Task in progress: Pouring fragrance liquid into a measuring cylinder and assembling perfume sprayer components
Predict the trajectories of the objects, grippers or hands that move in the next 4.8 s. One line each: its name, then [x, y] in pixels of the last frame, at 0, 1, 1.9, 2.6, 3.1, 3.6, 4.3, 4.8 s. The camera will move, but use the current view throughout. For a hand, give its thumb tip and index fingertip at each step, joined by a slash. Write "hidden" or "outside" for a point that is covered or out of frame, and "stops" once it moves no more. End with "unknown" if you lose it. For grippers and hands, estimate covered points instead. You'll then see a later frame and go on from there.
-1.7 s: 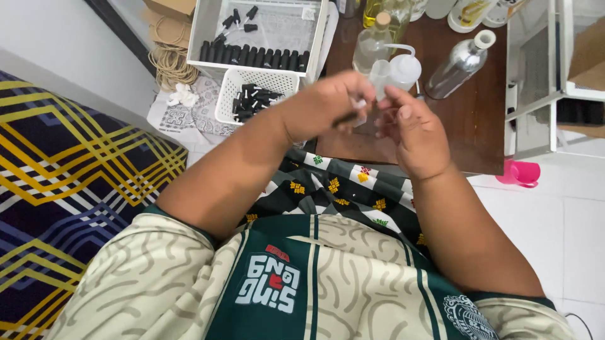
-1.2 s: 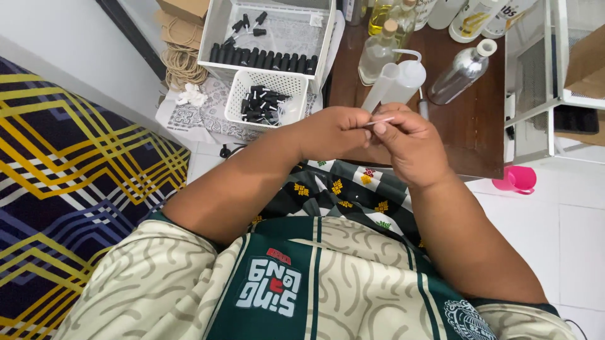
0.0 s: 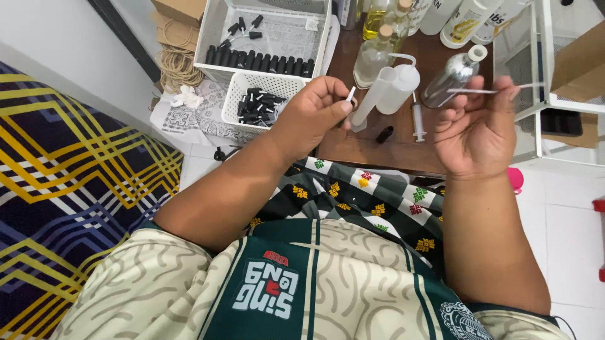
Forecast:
black sprayer pump head: [348, 100] hidden [371, 124] [370, 128] [369, 131] [366, 129] stops
thin white dip tube: [493, 90] [417, 128] [480, 105] [437, 113] [437, 115] [432, 113] [434, 117] [425, 118]
left hand: [348, 105]/[345, 99] [379, 125]/[384, 132] [371, 133]/[373, 114] [381, 132]/[386, 120] [377, 138]/[379, 125] stops
right hand: [511, 91]/[500, 85] [380, 131]/[384, 125] [469, 105]/[457, 105] [410, 113]/[407, 118] [406, 113]/[406, 119] [405, 116]/[403, 119] [402, 118]/[401, 123] [391, 122]/[394, 129]

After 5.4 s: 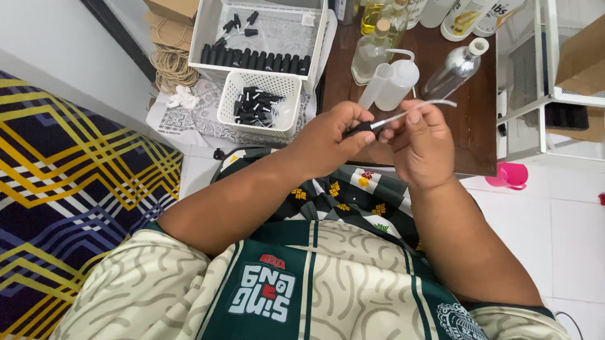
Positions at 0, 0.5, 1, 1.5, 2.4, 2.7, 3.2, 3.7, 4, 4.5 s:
black sprayer pump head: [359, 128] [360, 135] [356, 120] [334, 115] [340, 106] [342, 112] [357, 127] [355, 127] [353, 126] [348, 121]
thin white dip tube: [420, 106] [418, 106] [377, 107] [366, 110] [370, 112] [368, 120] hidden hidden hidden hidden
small black perfume bottle: [384, 129] [384, 129] [384, 129] [382, 131] [371, 135] [369, 137] [369, 142] [367, 142] [363, 149] [362, 142]
left hand: [369, 132]/[368, 121] [369, 139]/[367, 127] [364, 126]/[356, 115] [349, 120]/[344, 109] [355, 112]/[350, 97] [359, 120]/[352, 105] [366, 138]/[365, 120] [364, 141]/[368, 127] [363, 137]/[368, 125] [355, 131]/[357, 119]
right hand: [412, 110]/[406, 105] [390, 121]/[388, 124] [377, 120]/[384, 111] [385, 134]/[407, 114] [366, 139]/[367, 123] [363, 142]/[366, 126] [361, 144]/[357, 120] [350, 155]/[367, 138] [349, 166]/[366, 131] [347, 150]/[364, 134]

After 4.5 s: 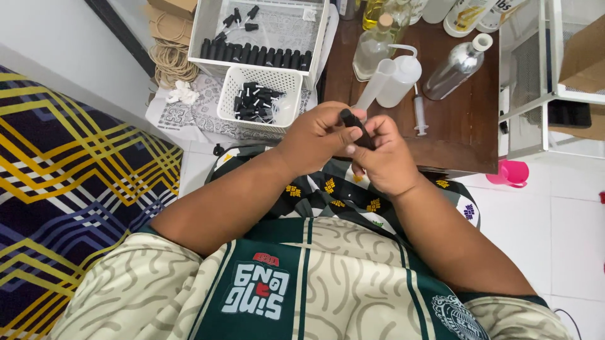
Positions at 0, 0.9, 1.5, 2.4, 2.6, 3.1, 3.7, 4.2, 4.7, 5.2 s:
black sprayer pump head: [349, 118] [346, 117] [343, 115] [350, 132] [349, 139] [342, 148] [352, 144] [359, 153] hidden hidden
small black perfume bottle: [363, 140] [360, 139] [354, 140] hidden hidden [351, 164] [361, 165] [366, 182] [366, 164] [362, 154]
left hand: [356, 128]/[358, 117] [357, 129]/[358, 122] [354, 122]/[351, 124] [367, 140]/[363, 141] [372, 146]/[368, 155] [348, 149]/[368, 153] [356, 130]/[354, 137] [353, 141]/[369, 136] [345, 138]/[353, 123] [260, 109]/[260, 108]
right hand: [348, 147]/[365, 131] [349, 145]/[365, 134] [351, 144]/[348, 131] [336, 160]/[334, 160] [344, 173]/[340, 165] [350, 178]/[336, 158] [360, 151]/[348, 145] [370, 163]/[346, 158] [370, 159]/[353, 172] [353, 157]/[353, 162]

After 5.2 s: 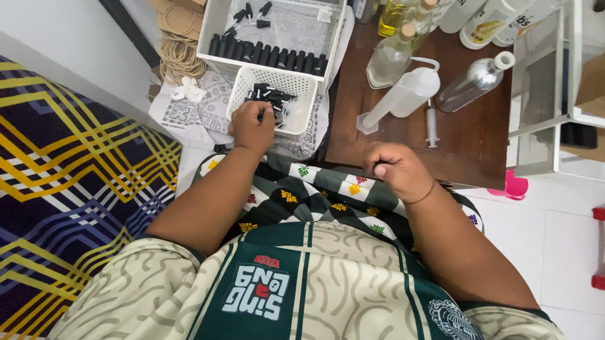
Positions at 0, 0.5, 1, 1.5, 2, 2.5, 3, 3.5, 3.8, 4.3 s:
black sprayer pump head: hidden hidden hidden [397, 141] [413, 139] [433, 141] [433, 140] [367, 168] hidden hidden
small black perfume bottle: [378, 168] [371, 164] [363, 158] [394, 155] [406, 158] [418, 159] [416, 162] [419, 165] [420, 167] [422, 170]
left hand: [269, 110]/[269, 109] [260, 114]/[260, 114] [264, 114]/[265, 113] [296, 116]/[295, 107] [303, 114]/[305, 98] [298, 103]/[294, 101] [312, 91]/[315, 91] [380, 181]/[379, 171] [382, 191]/[381, 178] [326, 127]/[324, 117]
right hand: [370, 171]/[368, 174] [356, 148]/[355, 158] [362, 163]/[354, 173] [393, 155]/[389, 143] [399, 155]/[401, 139] [416, 155]/[414, 140] [426, 159]/[404, 142] [374, 182]/[356, 164] [378, 175]/[366, 174] [422, 148]/[412, 164]

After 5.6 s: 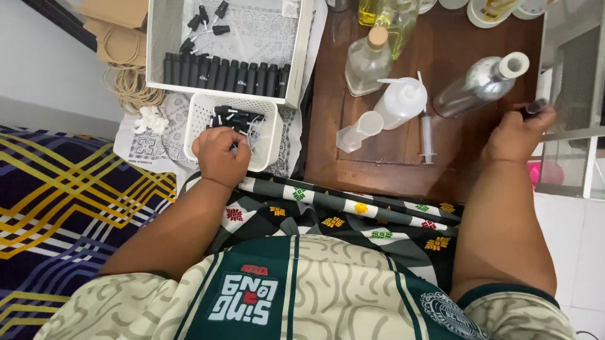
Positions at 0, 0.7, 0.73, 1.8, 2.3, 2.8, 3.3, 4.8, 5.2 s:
black sprayer pump head: [536, 107] [546, 97] [545, 98] [556, 95] stops
small black perfume bottle: [525, 113] [527, 105] [527, 106] [533, 103] stops
small clear sprayer cap: [540, 105] [552, 95] [551, 96] [563, 93] stops
plastic syringe: [426, 137] [426, 137] [426, 137] [426, 137] [426, 137] [426, 137] [441, 128] [437, 144] [442, 148]
left hand: [240, 143]/[243, 145] [242, 145]/[243, 145] [241, 144]/[244, 145] [223, 160]/[225, 134] [237, 160]/[231, 174] [215, 154]/[196, 129] [221, 148]/[200, 125] [225, 158]/[224, 134] [241, 135]/[242, 125]
right hand: [514, 117]/[535, 101] [512, 104]/[538, 91] [510, 102]/[542, 91] [488, 125]/[485, 117] [502, 158]/[476, 122] [428, 151]/[460, 134] [432, 148]/[447, 145] [429, 146]/[447, 127] [378, 128]/[407, 105]

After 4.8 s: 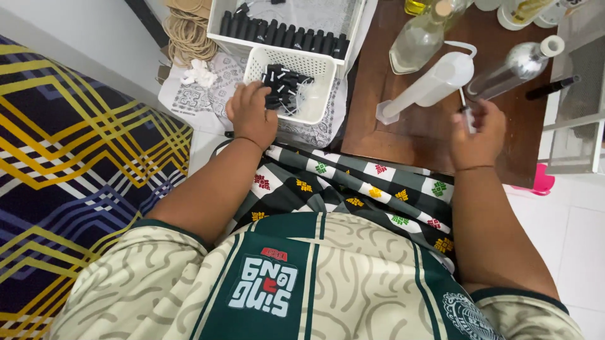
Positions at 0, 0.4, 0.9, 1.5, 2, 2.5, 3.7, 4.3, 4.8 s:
plastic syringe: [467, 116] [471, 120] [475, 126] [475, 126] [475, 126] hidden hidden hidden hidden
translucent plastic measuring cylinder: [414, 93] [417, 92] [418, 94] [416, 96] [566, 58] [507, 117] [527, 123] [534, 120] [538, 118]
small black perfume bottle: hidden hidden [344, 46] [346, 33] [348, 18] [399, 162] [411, 213] stops
left hand: [269, 114]/[270, 92] [289, 93]/[289, 85] [337, 35]/[336, 20] [340, 48]/[340, 49] [352, 14]/[351, 6] [397, 158]/[430, 124] [411, 212]/[439, 188] [407, 214]/[440, 196] [407, 215]/[439, 199]
right hand: [459, 118]/[478, 100] [423, 91]/[451, 73] [420, 93]/[430, 86] [414, 100]/[421, 91] outside [497, 122]/[523, 68] [460, 206]/[464, 149] [452, 217]/[458, 155] [446, 222]/[457, 158]

